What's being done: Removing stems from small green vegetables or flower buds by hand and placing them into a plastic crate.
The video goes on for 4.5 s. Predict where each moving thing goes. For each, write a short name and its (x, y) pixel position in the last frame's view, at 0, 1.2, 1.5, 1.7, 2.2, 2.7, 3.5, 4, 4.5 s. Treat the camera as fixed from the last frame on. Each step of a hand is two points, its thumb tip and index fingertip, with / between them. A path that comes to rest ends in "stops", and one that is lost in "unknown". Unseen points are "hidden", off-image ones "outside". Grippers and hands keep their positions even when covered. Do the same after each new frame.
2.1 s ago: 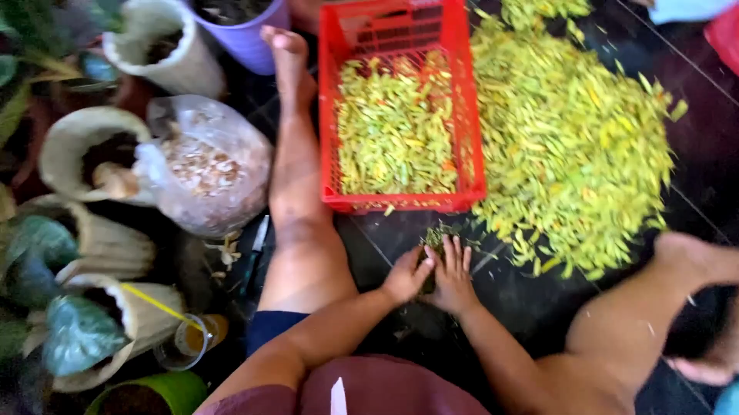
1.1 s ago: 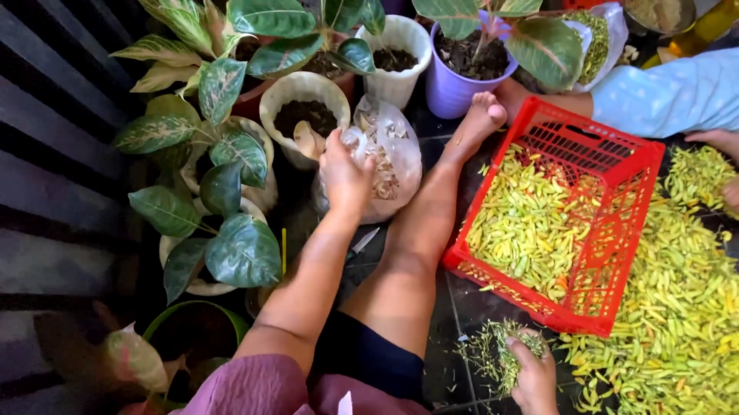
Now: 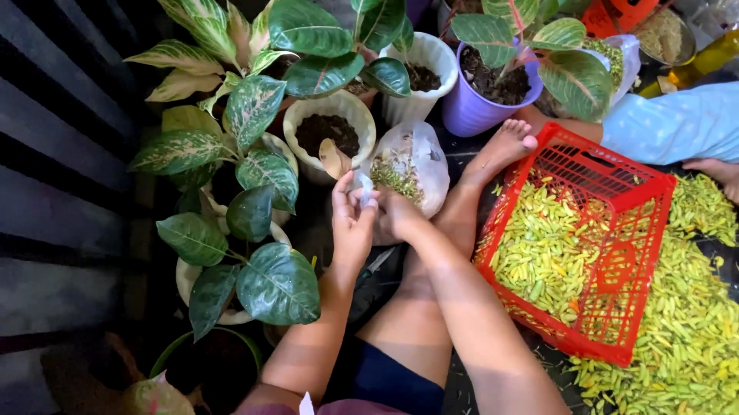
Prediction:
translucent plastic bag: (408, 175) (380, 190) stops
small clump of green stems: (498, 372) (498, 372) (496, 374) (495, 375) (492, 378) (494, 370) (497, 356) (462, 218) hidden
left hand: (375, 204)/(352, 171) (471, 309)/(477, 305) (470, 304)/(476, 304) (471, 305)/(477, 305) (471, 305)/(477, 305) (454, 309)/(457, 304) (463, 329)/(469, 324) (473, 318)/(477, 315) (456, 335)/(461, 333)
right hand: (371, 209)/(371, 202) (493, 368)/(531, 363) (464, 352)/(481, 334) (436, 380)/(452, 350) (485, 358)/(490, 341) (464, 400)/(467, 387) (498, 341)/(492, 336) (463, 183)/(461, 195) (388, 164)/(381, 177)

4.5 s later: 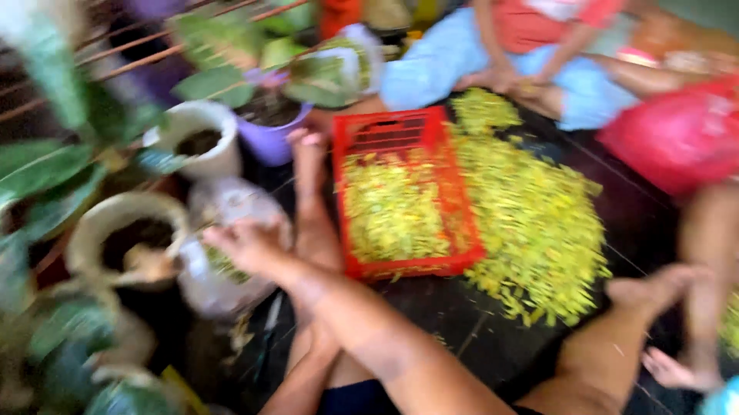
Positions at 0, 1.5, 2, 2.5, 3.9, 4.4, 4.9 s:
batch of yellow-green chilies: hidden hidden hidden (552, 300) (555, 301) (545, 302) (533, 345)
right hand: (208, 233)/(224, 247) outside/(705, 293) (674, 329)/(605, 319) outside/(682, 311) (643, 287)/(637, 284) (513, 276)/(529, 250) (522, 325)/(528, 314)

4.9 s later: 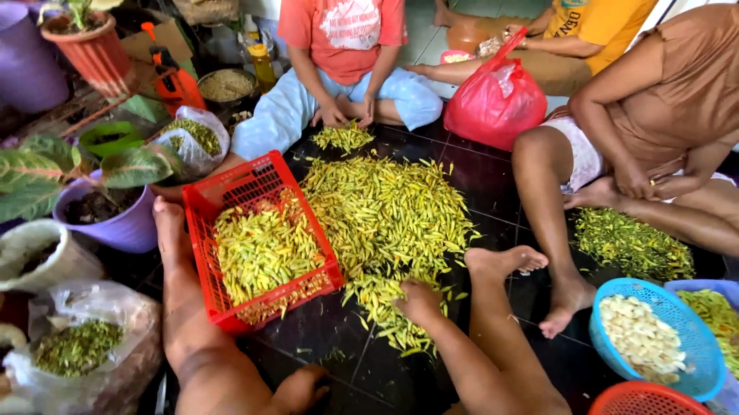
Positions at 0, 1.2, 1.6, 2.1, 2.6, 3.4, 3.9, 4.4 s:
small handful of yellow-green chilies: hidden (348, 377) (347, 378) (344, 382) (337, 383) (333, 375) (342, 371) (336, 370)
right hand: (394, 299)/(402, 287) (360, 366)/(352, 357) (352, 368)/(362, 372) (347, 382)/(352, 376) (374, 388)/(377, 385) (350, 388)/(357, 378) (353, 368)/(353, 367) (351, 374)/(355, 372)

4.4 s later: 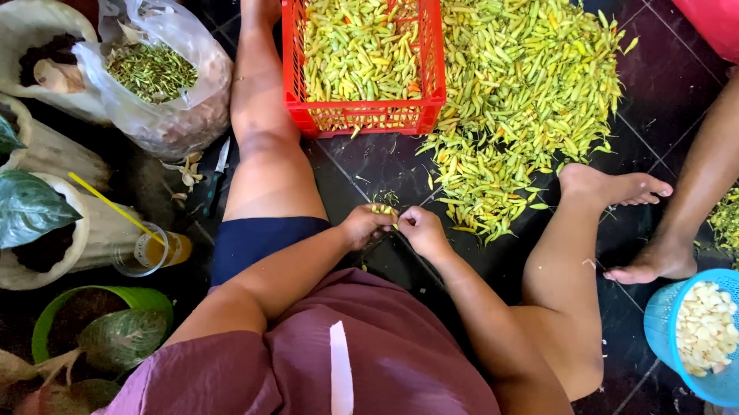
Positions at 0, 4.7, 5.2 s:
small handful of yellow-green chilies: (386, 213) (366, 203) (365, 198)
left hand: (397, 219)/(392, 214) (380, 205)/(381, 200) (380, 203)/(379, 196)
right hand: (399, 223)/(402, 223) (680, 147)/(640, 207) unknown

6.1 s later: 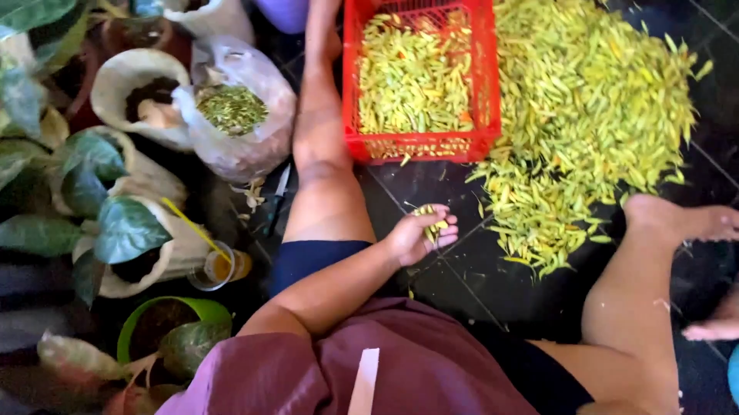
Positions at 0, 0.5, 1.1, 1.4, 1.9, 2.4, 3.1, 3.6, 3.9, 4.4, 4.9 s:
small handful of yellow-green chilies: (432, 224) (436, 232) (434, 230) (430, 232) (435, 233) (434, 235) (410, 221) (412, 232) (417, 234) (419, 242) (435, 240)
left hand: (439, 214)/(444, 208) (427, 209)/(455, 212) (451, 238)/(450, 228) (436, 220)/(433, 222) (432, 218)/(446, 215) (442, 227)/(443, 222) (406, 198)/(412, 202) (425, 234)/(420, 232) (425, 222)/(424, 228) (434, 223)/(429, 228) (441, 250)/(440, 243)
right hand: (651, 186)/(738, 235) (437, 250)/(447, 249) (455, 248)/(458, 250) (460, 243)/(468, 247) (433, 248)/(437, 245) (456, 240)/(454, 239) (460, 235)/(462, 231) (434, 237)/(440, 238) (429, 242)/(430, 240) (479, 234)/(485, 233) (453, 232)/(452, 235)

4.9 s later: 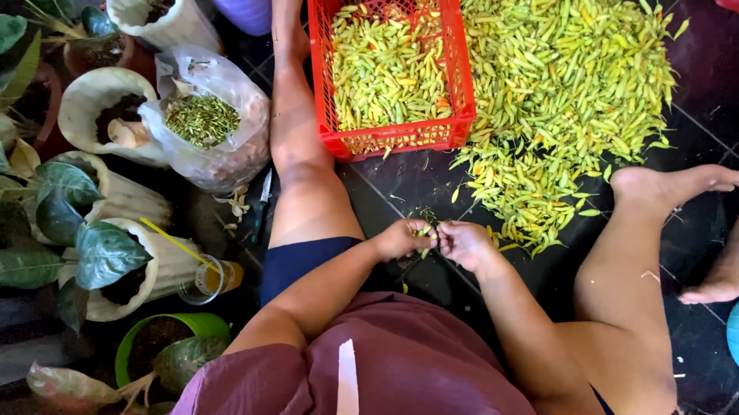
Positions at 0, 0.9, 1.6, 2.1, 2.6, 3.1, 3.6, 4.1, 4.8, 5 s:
small handful of yellow-green chilies: (424, 235) (437, 222) (421, 226) (422, 228) (423, 230) (415, 224) (413, 219) (417, 226) stops
left hand: (431, 245)/(429, 238) (445, 235)/(445, 217) (421, 217)/(423, 217) (423, 224)/(423, 225) (434, 239)/(431, 236) (428, 228)/(425, 228) (419, 213)/(420, 215) (428, 228)/(426, 230) (433, 233)/(429, 229) (438, 241)/(432, 231)
right hand: (441, 226)/(441, 228) (514, 210)/(515, 207) (428, 237)/(425, 236) (487, 220)/(493, 220) (437, 222)/(438, 227) (447, 232)/(451, 234) (460, 230)/(476, 235) (429, 242)/(432, 238) (477, 226)/(479, 224) (439, 232)/(442, 230)

